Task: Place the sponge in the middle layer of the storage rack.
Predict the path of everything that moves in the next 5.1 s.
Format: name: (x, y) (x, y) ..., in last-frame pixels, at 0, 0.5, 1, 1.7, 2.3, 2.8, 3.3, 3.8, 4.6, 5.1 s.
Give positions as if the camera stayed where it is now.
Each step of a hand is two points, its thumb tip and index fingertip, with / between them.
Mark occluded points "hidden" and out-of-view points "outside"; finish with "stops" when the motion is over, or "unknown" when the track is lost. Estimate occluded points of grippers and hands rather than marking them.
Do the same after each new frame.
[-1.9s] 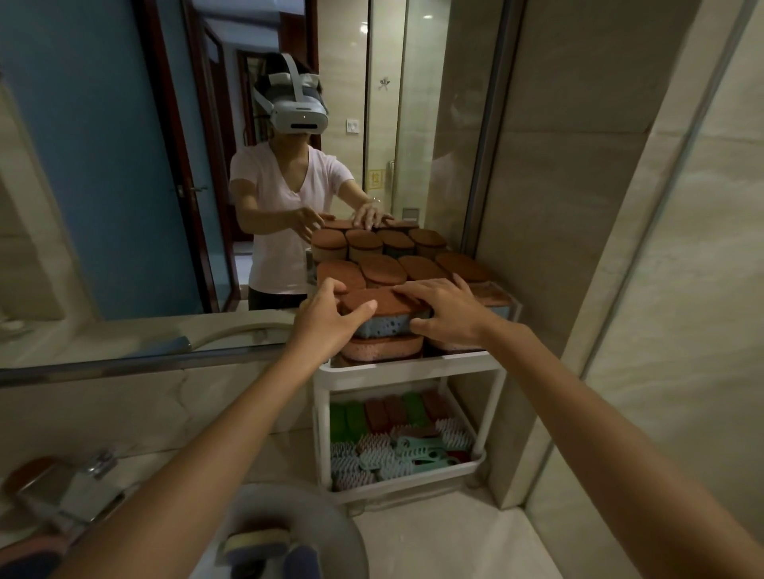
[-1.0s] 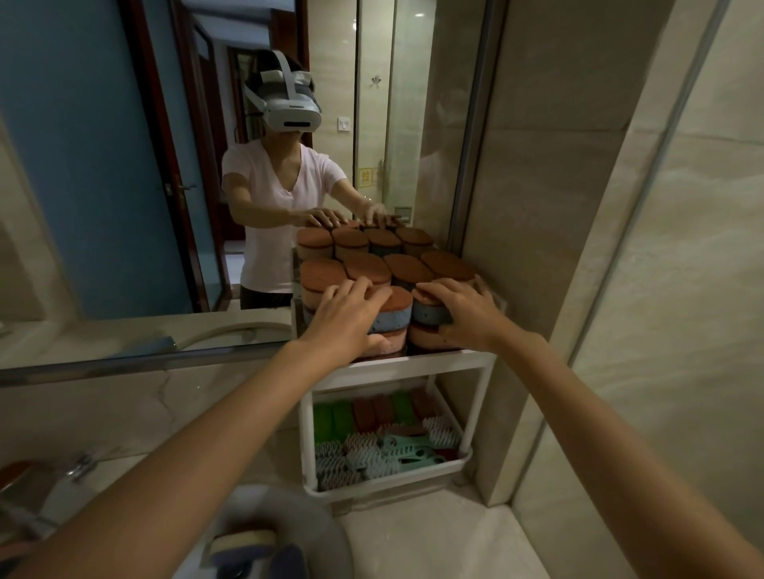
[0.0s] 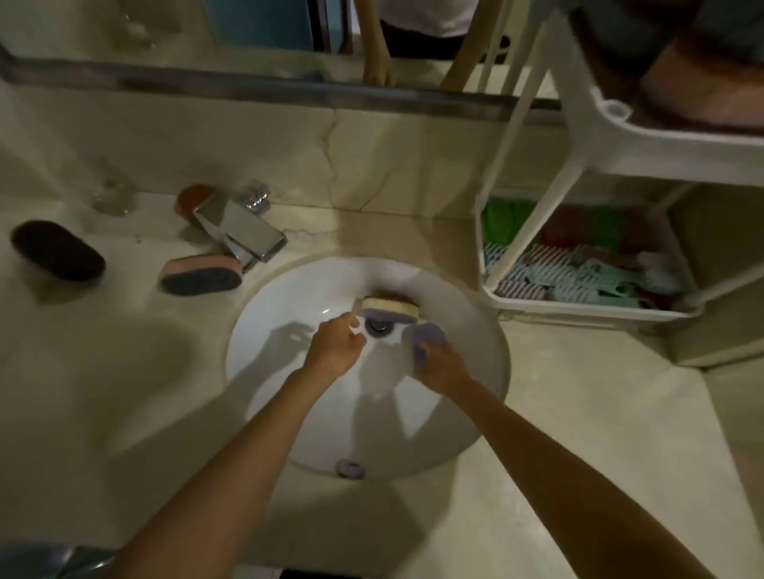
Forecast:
yellow sponge with brown top: (389, 310) (393, 304) (360, 280) outside outside outside outside outside outside outside
yellow sponge with brown top: (427, 341) (427, 341) (431, 324) (515, 18) outside outside outside outside outside outside
left hand: (358, 334)/(356, 325) (372, 314)/(379, 285) (366, 292)/(356, 269) (395, 11)/outside outside outside outside outside outside outside
right hand: (409, 363)/(417, 338) (411, 367)/(443, 332) (418, 336)/(445, 310) (511, 33)/outside outside outside outside outside outside outside

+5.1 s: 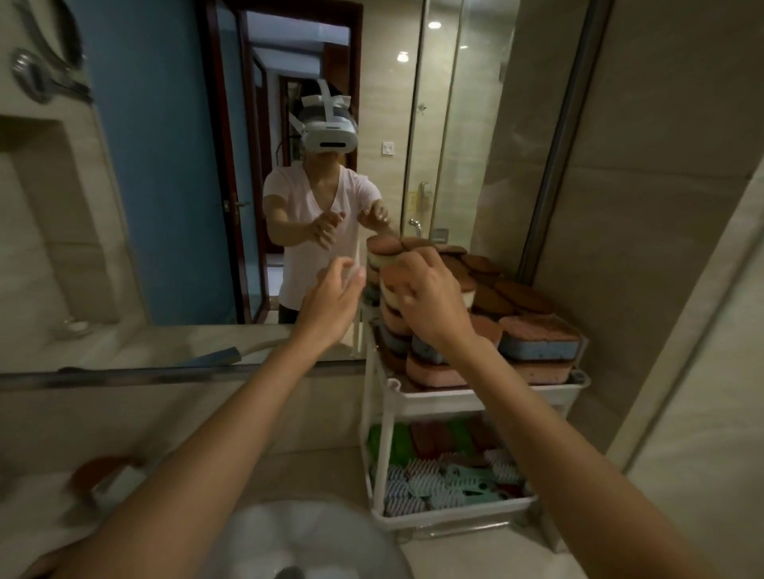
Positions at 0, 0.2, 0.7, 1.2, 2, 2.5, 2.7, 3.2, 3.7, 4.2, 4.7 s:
pink sponge with brown top: (57, 575) (57, 575) (57, 575) (48, 578) outside (139, 375) (270, 321) (502, 259) (484, 272) (488, 273) (487, 286)
blue sponge with brown top: outside outside outside outside outside (47, 379) (197, 320) (420, 227) (428, 242) (437, 243) (513, 259)
left hand: (362, 263)/(357, 259) (255, 337)/(263, 342) outside outside outside (46, 407)/(1, 384) (198, 344)/(162, 319) (421, 241)/(397, 222) (429, 255)/(409, 239) (431, 265)/(421, 239) (484, 263)/(473, 207)
right hand: (401, 281)/(396, 266) (292, 360)/(285, 343) outside outside/(71, 546) outside/(25, 564) (106, 412)/(145, 385) (243, 345)/(281, 327) (500, 253)/(518, 237) (477, 270)/(488, 260) (488, 265)/(478, 269) (510, 237)/(513, 237)

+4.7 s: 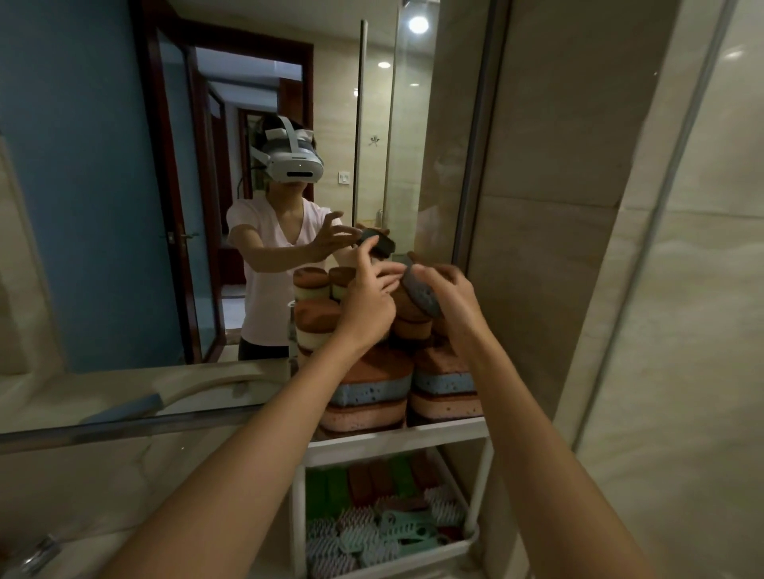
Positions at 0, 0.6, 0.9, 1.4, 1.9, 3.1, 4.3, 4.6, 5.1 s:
blue sponge with brown top: (420, 289) (437, 300) (438, 307) (441, 309) stops
blue sponge with brown top: outside outside outside outside outside outside (277, 426) (356, 405) (359, 339)
left hand: (390, 295)/(377, 238) (406, 317)/(401, 301) (404, 316)/(400, 301) (375, 277)/(375, 282) (60, 495)/(86, 499) outside (281, 470)/(254, 397) (358, 449)/(334, 349) (354, 361)/(318, 303)
right hand: (413, 267)/(421, 267) (435, 299)/(432, 278) (431, 309)/(422, 295) (413, 297)/(406, 279) (133, 524)/(116, 514) (104, 550)/(99, 567) (304, 473)/(308, 413) (368, 440)/(389, 379) (384, 358)/(406, 309)

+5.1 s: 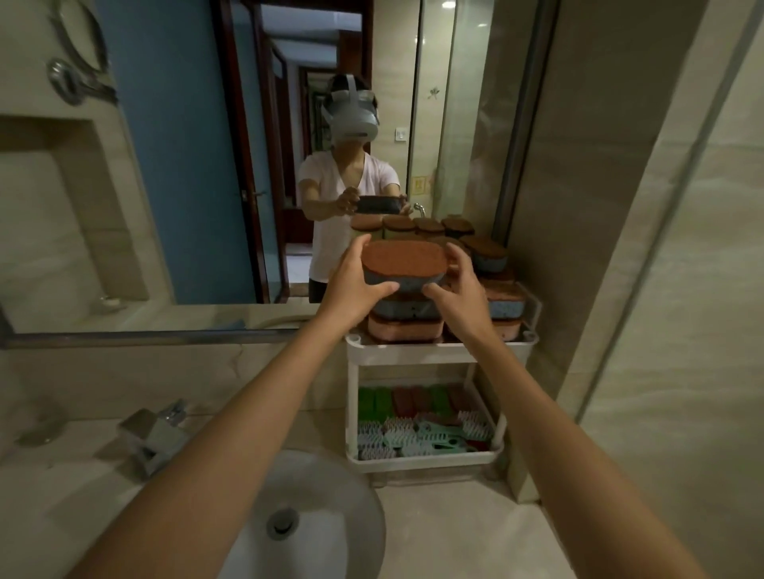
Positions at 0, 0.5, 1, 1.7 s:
left hand: (400, 281)/(372, 234) (405, 284)/(379, 243) (400, 292)/(385, 255) (357, 242)/(354, 256)
right hand: (425, 281)/(446, 242) (432, 278)/(446, 251) (442, 282)/(441, 256) (486, 251)/(489, 236)

